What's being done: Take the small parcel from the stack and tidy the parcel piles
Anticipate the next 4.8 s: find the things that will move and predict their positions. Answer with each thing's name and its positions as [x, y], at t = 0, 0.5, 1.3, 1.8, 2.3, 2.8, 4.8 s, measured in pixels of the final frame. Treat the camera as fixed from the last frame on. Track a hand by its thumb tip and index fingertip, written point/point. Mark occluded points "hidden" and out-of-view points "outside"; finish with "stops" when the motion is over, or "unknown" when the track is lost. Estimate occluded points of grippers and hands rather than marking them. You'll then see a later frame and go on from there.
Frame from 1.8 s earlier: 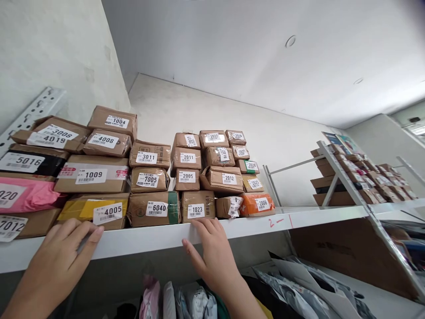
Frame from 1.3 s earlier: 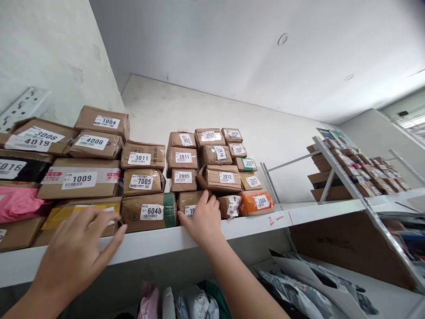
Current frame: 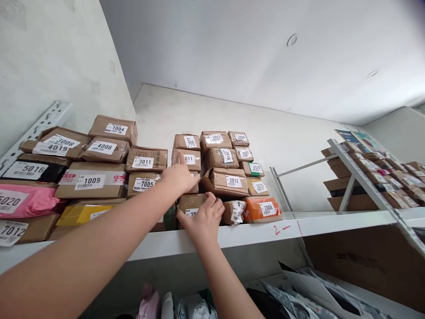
cardboard box labeled 1023: [195, 208] [197, 210] [197, 210] [196, 210] [195, 211] [195, 208] [362, 190]
small cardboard box labeled 2017: [187, 142] [187, 141] [153, 138] [150, 136] stops
left hand: [197, 172]/[179, 153] [203, 148]/[183, 131] [168, 146]/[151, 129] [165, 144]/[147, 127] [188, 159]/[176, 133] [200, 184]/[175, 155] [200, 176]/[175, 154]
right hand: [183, 209]/[205, 196] [183, 213]/[204, 199] [182, 212]/[205, 198] [183, 212]/[204, 199] [181, 215]/[204, 198] [181, 215]/[207, 190] [341, 182]/[412, 174]

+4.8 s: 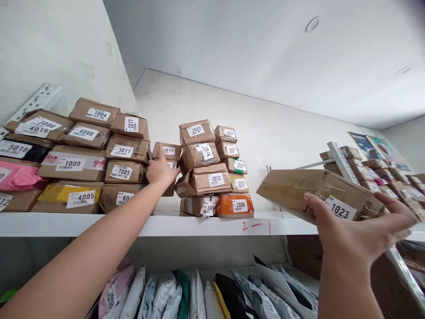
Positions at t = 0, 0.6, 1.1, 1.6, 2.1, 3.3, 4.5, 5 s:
cardboard box labeled 1023: [319, 197] [266, 205] stops
small cardboard box labeled 2011: [167, 152] [166, 153] [166, 155] [168, 159] [167, 169] [167, 174] [173, 177] [170, 178]
small cardboard box labeled 2005: [167, 173] [167, 175] [168, 175] [168, 179] [168, 191] [168, 201] stops
left hand: [180, 168]/[158, 145] [179, 170]/[158, 149] [180, 174]/[153, 152] [181, 177]/[151, 156] [179, 191]/[154, 171] [199, 184]/[184, 165] [186, 185]/[172, 166] [185, 145]/[187, 121]
right hand: [304, 188]/[374, 186] [236, 193]/[257, 175] [182, 184]/[206, 150] [191, 178]/[222, 157] [195, 177]/[222, 162] [198, 175]/[222, 163] [199, 173]/[221, 165] [197, 174]/[220, 166]

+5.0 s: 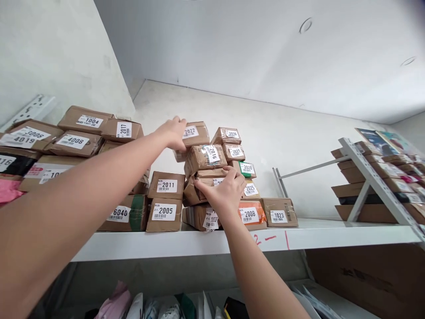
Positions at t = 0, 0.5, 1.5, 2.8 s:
cardboard box labeled 2022: [193, 134] [168, 158] stops
orange parcel labeled 2008: [247, 214] [247, 214] [243, 215] [239, 215]
left hand: [183, 149]/[185, 124] [154, 168]/[170, 143] [217, 229]/[229, 216] [184, 245]/[200, 231]
right hand: [198, 180]/[223, 170] [199, 180]/[223, 169] [237, 216]/[253, 201] [238, 152]/[253, 148]

